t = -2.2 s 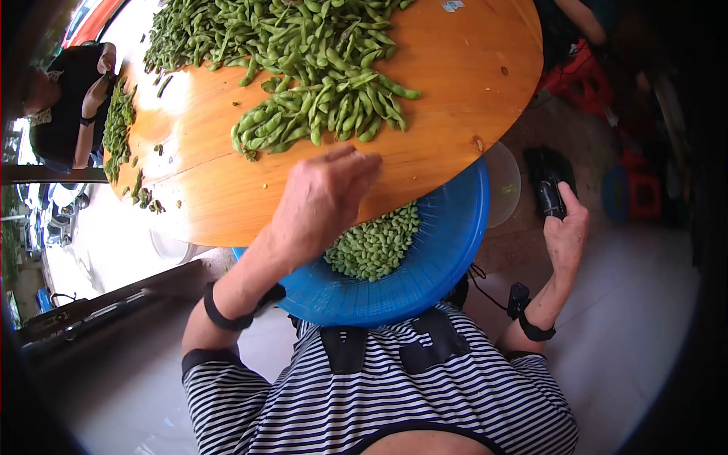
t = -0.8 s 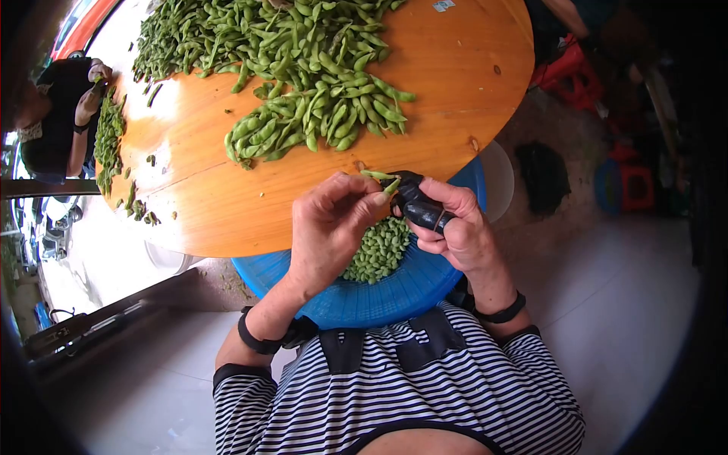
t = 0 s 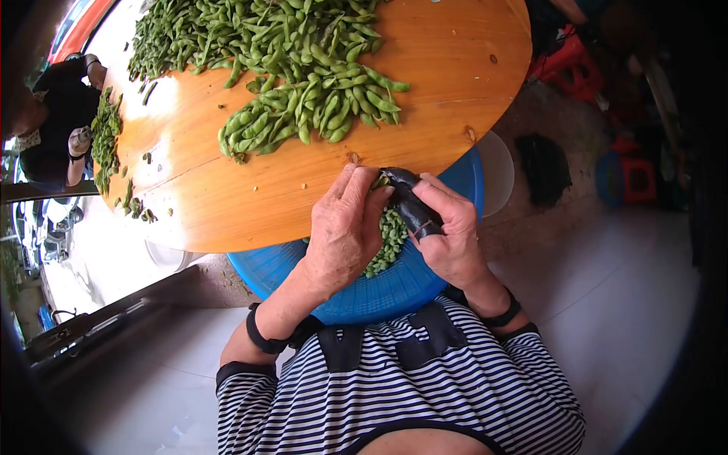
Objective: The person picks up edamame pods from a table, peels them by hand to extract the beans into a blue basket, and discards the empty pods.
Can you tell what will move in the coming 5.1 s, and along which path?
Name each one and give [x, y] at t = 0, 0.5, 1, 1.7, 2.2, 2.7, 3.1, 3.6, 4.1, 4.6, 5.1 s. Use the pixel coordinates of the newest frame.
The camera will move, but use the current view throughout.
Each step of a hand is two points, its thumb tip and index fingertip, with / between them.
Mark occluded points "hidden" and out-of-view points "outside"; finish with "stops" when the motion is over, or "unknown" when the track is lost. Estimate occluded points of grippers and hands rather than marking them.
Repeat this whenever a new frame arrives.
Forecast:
joined cluster of green edamame pods: [383, 182] [375, 185] [396, 175] [393, 184] [382, 189] [381, 190] [407, 185] [405, 183] [399, 182] [398, 184] [396, 190]
left hand: [388, 191]/[379, 181] [384, 188]/[396, 193] [399, 195]/[404, 201] [399, 200]/[394, 199] [404, 202]/[393, 203] [387, 197]/[398, 199] [394, 205]/[396, 189] [400, 213]/[396, 209] [404, 204]/[398, 199] [404, 204]/[398, 201] [411, 210]/[406, 198]
right hand: [422, 223]/[398, 186] [416, 227]/[401, 191] [439, 204]/[417, 180] [436, 222]/[412, 212] [423, 237]/[400, 195] [427, 230]/[409, 200] [442, 216]/[426, 184] [438, 217]/[418, 181] [447, 235]/[423, 218] [444, 231]/[418, 204] [440, 231]/[414, 204]

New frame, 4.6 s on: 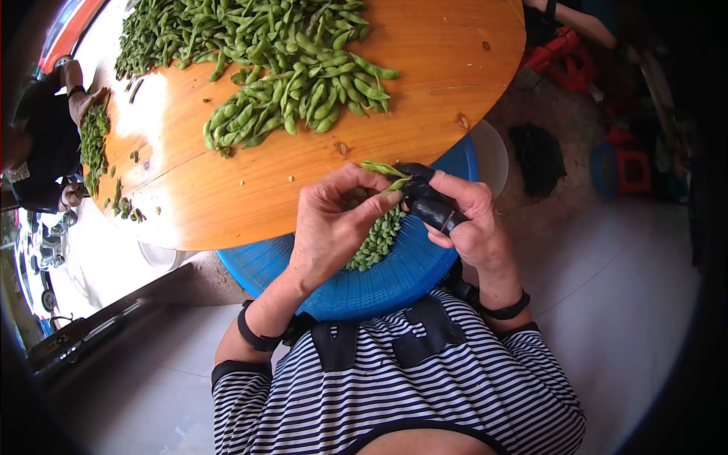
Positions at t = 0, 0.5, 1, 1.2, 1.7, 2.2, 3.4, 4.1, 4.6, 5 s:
joined cluster of green edamame pods: [388, 174] [386, 180] [383, 181] [376, 170] [370, 173] [373, 177] [382, 206] hidden hidden hidden
left hand: [396, 195]/[389, 191] [403, 201]/[397, 189] [380, 196]/[379, 208] [385, 190]/[387, 199] [367, 193]/[365, 194] [379, 191]/[376, 190] [384, 214]/[383, 202] [365, 206]/[366, 206] [372, 192]/[369, 191] [397, 201]/[402, 201]
right hand: [438, 222]/[410, 194] [434, 222]/[405, 194] [437, 233]/[413, 218] [426, 220]/[403, 191] [426, 211]/[398, 188] [431, 218]/[393, 202] [430, 239]/[406, 208] [531, 200]/[535, 170] [521, 199]/[521, 171] [517, 199]/[519, 170]

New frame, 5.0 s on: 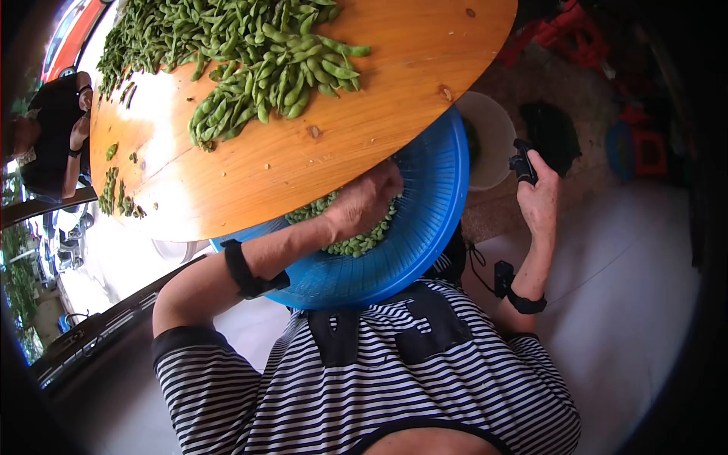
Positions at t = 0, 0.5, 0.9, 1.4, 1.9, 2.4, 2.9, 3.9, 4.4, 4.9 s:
green edamame pod: hidden hidden hidden hidden hidden hidden [347, 105] [347, 165] [343, 160] [499, 138]
left hand: [389, 186]/[394, 185] [164, 264]/[189, 273] [264, 258]/[267, 250] [126, 259]/[131, 246] [318, 81]/[339, 63] [301, 97]/[303, 91] [336, 120]/[336, 119] [329, 160]/[335, 191] [342, 168]/[358, 170] [378, 229]/[384, 208]
right hand: [525, 181]/[526, 149] [532, 170]/[530, 137] [534, 159]/[532, 124] [540, 151]/[537, 120] [499, 132]/[483, 92] [396, 136]/[363, 107] [405, 151]/[356, 129] [418, 194]/[364, 174] [405, 195]/[368, 157] [549, 173]/[530, 133]

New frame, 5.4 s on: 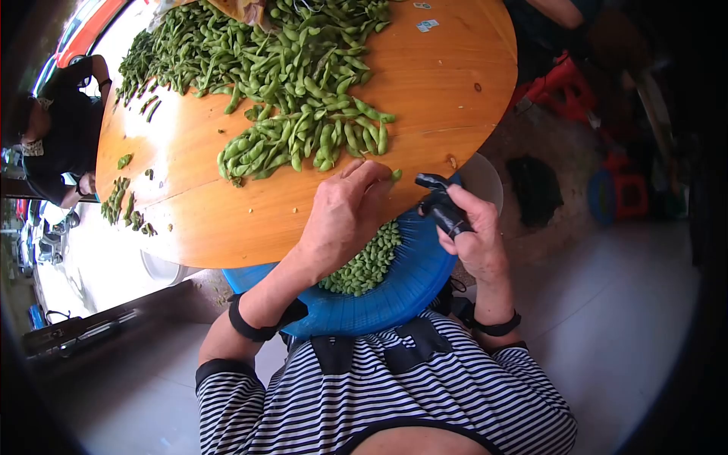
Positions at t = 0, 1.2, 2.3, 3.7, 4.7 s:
green edamame pod: [395, 175] [363, 234] [364, 225] hidden hidden
green edamame pod: hidden hidden hidden [363, 211] [366, 249]
left hand: [381, 193]/[383, 180] [344, 231]/[348, 219] [353, 235]/[364, 213] [344, 224]/[350, 223] [375, 236]/[368, 240]
right hand: [449, 228]/[427, 205] [403, 248]/[374, 235] [402, 250]/[384, 225] [393, 238]/[367, 235] [406, 273]/[380, 259]

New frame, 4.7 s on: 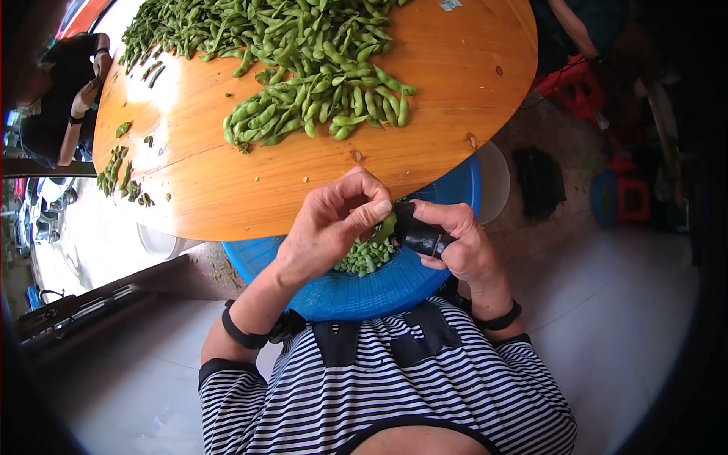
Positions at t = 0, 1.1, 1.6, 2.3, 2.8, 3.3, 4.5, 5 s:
green edamame pod: [386, 226] [365, 191] [388, 194] hidden hidden hidden hidden hidden
green edamame pod: [349, 119] [349, 119] [349, 119] [349, 119] [396, 171] [400, 180] [469, 191] hidden
left hand: [398, 211]/[389, 216] [371, 193]/[388, 178] [378, 197]/[393, 202] [334, 145]/[348, 133] [387, 194]/[378, 185] [389, 199]/[377, 194] [362, 224]/[400, 203] [350, 132]/[346, 119]
right hand: [426, 256]/[399, 239] [402, 236]/[391, 200] [430, 220]/[406, 199] [549, 216]/[544, 186] [444, 211]/[414, 183] [437, 223]/[405, 206] [489, 220]/[477, 196] [532, 211]/[529, 179]

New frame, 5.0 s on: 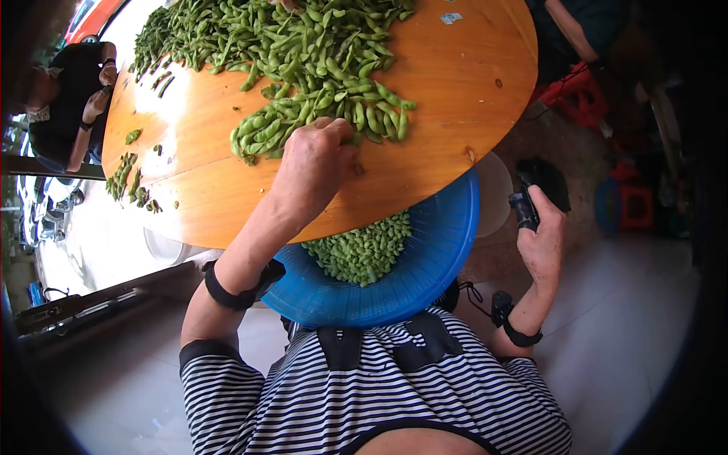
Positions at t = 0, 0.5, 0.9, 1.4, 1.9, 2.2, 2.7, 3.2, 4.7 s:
green edamame pod: [354, 138] [390, 188] [391, 198] [396, 228] [391, 208] [377, 203] [481, 187] hidden hidden
green edamame pod: [403, 125] [403, 125] [403, 125] [403, 125] [403, 125] [403, 125] [403, 125] [403, 125] [395, 210]
left hand: [352, 147]/[348, 134] [390, 202]/[381, 199] [384, 214]/[381, 206] [383, 231]/[387, 208] [384, 207]/[400, 195] [379, 204]/[399, 192] [376, 266]/[390, 250] [362, 228]/[369, 207] [387, 224]/[384, 222]
right hand: [530, 222]/[526, 191] [430, 241]/[397, 209] [427, 237]/[396, 226] [441, 250]/[405, 231] [429, 245]/[407, 215] [407, 247]/[397, 214] [493, 232]/[487, 204] [543, 230]/[540, 200] [437, 235]/[402, 213]

